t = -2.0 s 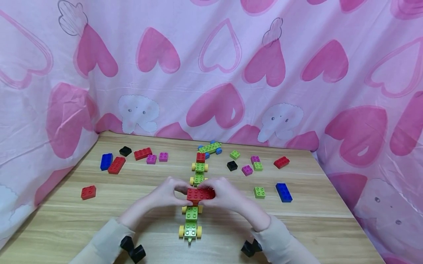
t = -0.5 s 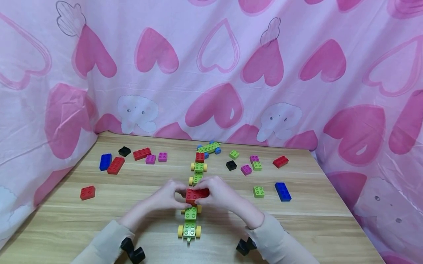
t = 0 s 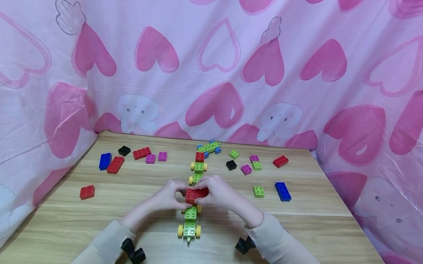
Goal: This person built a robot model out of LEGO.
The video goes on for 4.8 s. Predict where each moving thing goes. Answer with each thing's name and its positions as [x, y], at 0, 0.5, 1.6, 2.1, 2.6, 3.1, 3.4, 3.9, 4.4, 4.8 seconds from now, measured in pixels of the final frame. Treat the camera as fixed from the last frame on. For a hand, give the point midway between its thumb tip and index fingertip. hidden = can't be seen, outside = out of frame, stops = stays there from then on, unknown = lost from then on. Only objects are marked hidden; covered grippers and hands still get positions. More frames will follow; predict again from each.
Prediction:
left hand: [194, 201] [193, 200] [193, 203] [193, 203] [191, 192] [200, 187] [206, 185] [216, 188] [217, 197] [215, 200]
right hand: [191, 197] [192, 197] [192, 199] [192, 198] [198, 184] [211, 163] [210, 161] [205, 157] [201, 157] [199, 158]

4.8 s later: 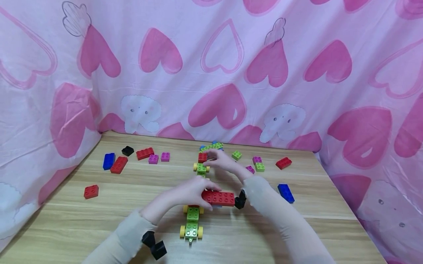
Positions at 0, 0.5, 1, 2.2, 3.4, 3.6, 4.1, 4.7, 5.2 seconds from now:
long red brick beam: [213, 198] [213, 197] [212, 198] [202, 184] [201, 177] [201, 177] [201, 177] [203, 177] [207, 177]
green car base with yellow wheels: [192, 220] [193, 220] [192, 220] [185, 206] [185, 200] stops
green car base with yellow wheels: [202, 169] [202, 170] [207, 172] [217, 193] [215, 200] stops
left hand: [218, 202] [217, 202] [216, 202] [205, 187] [205, 180] [204, 180] [205, 180] [211, 180] [217, 179]
right hand: [202, 159] [204, 159] [208, 160] [218, 175] [215, 185] stops

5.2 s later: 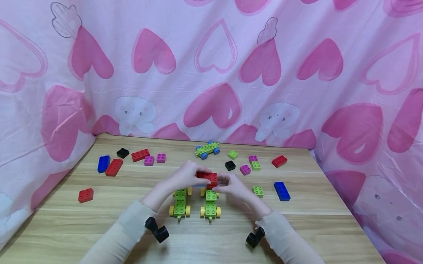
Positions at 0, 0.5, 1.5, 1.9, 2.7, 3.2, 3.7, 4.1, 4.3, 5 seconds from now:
left hand: [213, 179] [213, 180] [212, 181] [213, 182] [212, 181] [213, 181] [216, 182] [212, 178] [206, 173] [159, 152]

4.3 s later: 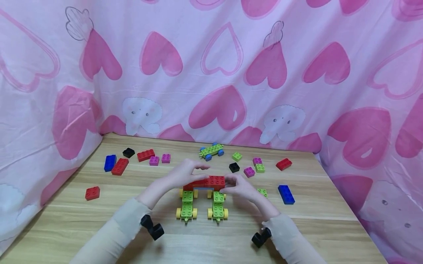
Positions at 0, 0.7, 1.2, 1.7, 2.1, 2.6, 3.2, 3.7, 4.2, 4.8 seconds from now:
left hand: [210, 173] [165, 152] [142, 156] [128, 154] [126, 149] [127, 150] [129, 150] [129, 150] [128, 150] [133, 146]
right hand: [219, 188] [219, 187] [215, 180] [206, 179] [203, 182] stops

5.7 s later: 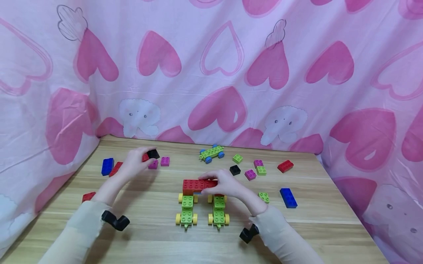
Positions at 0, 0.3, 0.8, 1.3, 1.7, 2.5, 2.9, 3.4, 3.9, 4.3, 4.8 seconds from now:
small black square brick: [153, 154] [161, 157] [173, 164] [179, 173] [180, 178] [181, 181] stops
left hand: [153, 153] [163, 157] [175, 164] [181, 173] [183, 178] [185, 182] stops

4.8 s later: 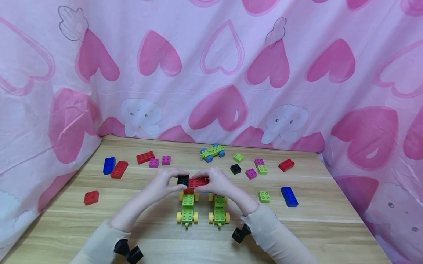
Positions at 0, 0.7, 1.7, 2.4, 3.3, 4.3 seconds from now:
left hand: [188, 181] [188, 182] [197, 178] [211, 175] [217, 182] [216, 187]
right hand: [192, 186] [192, 186] [214, 170] [231, 165] [234, 168] [233, 169]

